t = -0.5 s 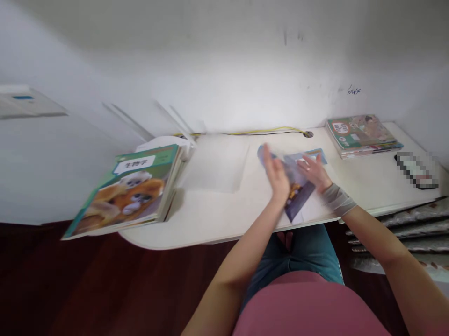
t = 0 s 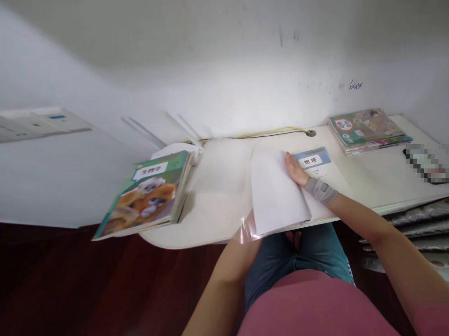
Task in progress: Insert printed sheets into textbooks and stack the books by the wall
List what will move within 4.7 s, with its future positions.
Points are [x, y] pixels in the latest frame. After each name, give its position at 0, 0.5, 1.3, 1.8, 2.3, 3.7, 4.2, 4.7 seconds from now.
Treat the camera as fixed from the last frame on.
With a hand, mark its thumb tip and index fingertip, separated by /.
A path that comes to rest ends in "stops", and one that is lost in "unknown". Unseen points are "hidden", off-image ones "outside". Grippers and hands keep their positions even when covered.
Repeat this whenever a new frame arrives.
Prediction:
blue physics textbook with clear cover: [300, 189] [321, 182] [302, 196] stops

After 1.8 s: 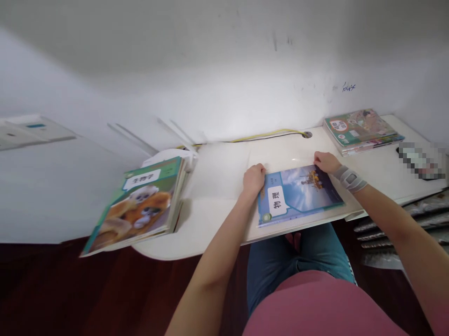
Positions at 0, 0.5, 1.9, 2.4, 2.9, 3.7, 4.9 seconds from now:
left hand: [263, 171]/[265, 173] [299, 182]/[288, 171] [284, 184]/[277, 173] [264, 183]/[257, 179] [261, 176]/[257, 163] [258, 176]/[259, 173] [263, 178]/[256, 186]
right hand: [316, 161]/[315, 162] [316, 161]/[312, 153] [301, 181]/[301, 169] [312, 171]/[312, 168] [307, 172]/[305, 165] [317, 164]/[319, 169] [318, 161]/[323, 170]

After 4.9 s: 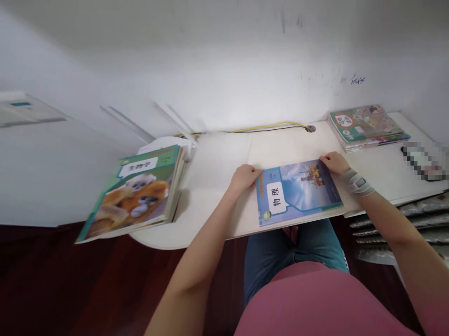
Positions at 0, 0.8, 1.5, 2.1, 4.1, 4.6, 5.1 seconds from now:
blue physics textbook with clear cover: [298, 191] [298, 190] [299, 192] [299, 184] [366, 121] stops
clear plastic book cover: hidden hidden hidden hidden [221, 158] [234, 156] [221, 159]
left hand: [264, 171]/[257, 179] [291, 172]/[291, 165] [273, 163]/[267, 172] [261, 156]/[263, 162] [350, 140]/[351, 136] [271, 149]/[269, 138] [231, 175]/[231, 176]
right hand: [320, 156]/[325, 166] [299, 172]/[294, 165] [305, 169]/[301, 162] [325, 155]/[325, 150] unknown

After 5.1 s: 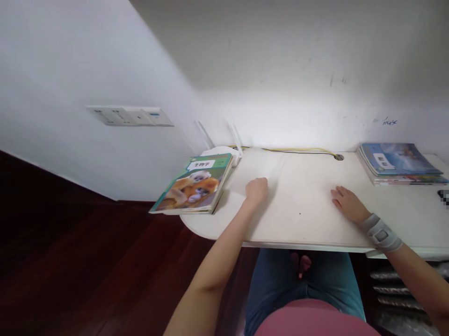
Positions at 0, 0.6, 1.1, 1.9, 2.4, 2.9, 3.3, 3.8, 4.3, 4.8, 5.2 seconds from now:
green biology textbook: [195, 183] [195, 183] [195, 183] [195, 183] [196, 184] [193, 165] [254, 150] [289, 196] [288, 194] [290, 193] [296, 191]
clear plastic book cover: [260, 171] [264, 174] [321, 170] [307, 201] stops
left hand: [265, 185]/[264, 186] [265, 174]/[263, 179] [308, 179]/[309, 177] [263, 205]/[261, 199] [223, 186]/[213, 182] [181, 169]/[178, 169] [230, 163]/[229, 154] [268, 198]/[269, 192] [270, 202]/[261, 194] [271, 202]/[269, 198] [318, 214]/[318, 195]
right hand: [335, 199]/[333, 192] [335, 200]/[332, 192] [335, 208]/[350, 187] [348, 226]/[349, 210] [353, 224]/[354, 210] [353, 223]/[354, 211] [351, 221]/[352, 210] stops

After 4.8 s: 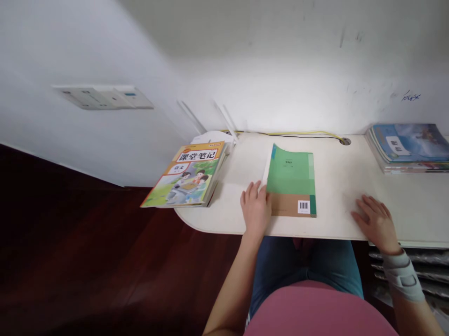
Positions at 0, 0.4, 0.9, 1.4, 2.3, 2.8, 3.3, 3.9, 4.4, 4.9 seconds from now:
green biology textbook: [290, 182] [300, 181] [306, 181] [301, 178] [309, 184] [313, 186] [315, 185] [318, 186] [321, 189] [324, 186]
clear plastic book cover: [314, 189] [314, 189] [314, 189] [314, 189] [314, 189] [327, 187] stops
left hand: [268, 194]/[267, 189] [320, 210]/[321, 188] [327, 208]/[335, 196] [307, 224]/[306, 208] [341, 206]/[348, 199] [350, 209]/[356, 200] [352, 211]/[356, 203] [339, 204]/[334, 182] [345, 205]/[340, 183] [351, 203]/[344, 181]
right hand: [355, 213]/[357, 202] [354, 212]/[355, 201] [352, 202]/[350, 192] [306, 196]/[306, 193] [358, 203]/[354, 191] [368, 203]/[363, 193] [364, 203]/[361, 195] [359, 204]/[359, 191] [355, 207]/[354, 191] [355, 207]/[354, 191]

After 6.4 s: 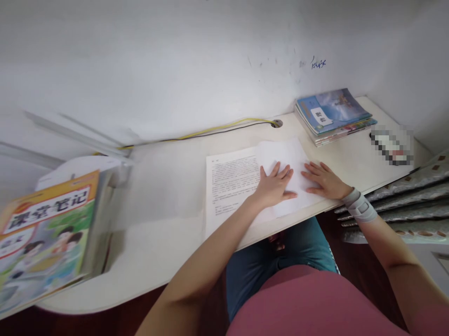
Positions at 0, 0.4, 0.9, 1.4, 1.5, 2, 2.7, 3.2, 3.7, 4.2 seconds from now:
green biology textbook: hidden [261, 185] [261, 183] [264, 182] [266, 182] [271, 181] [276, 177] [277, 176] [280, 186] [272, 186]

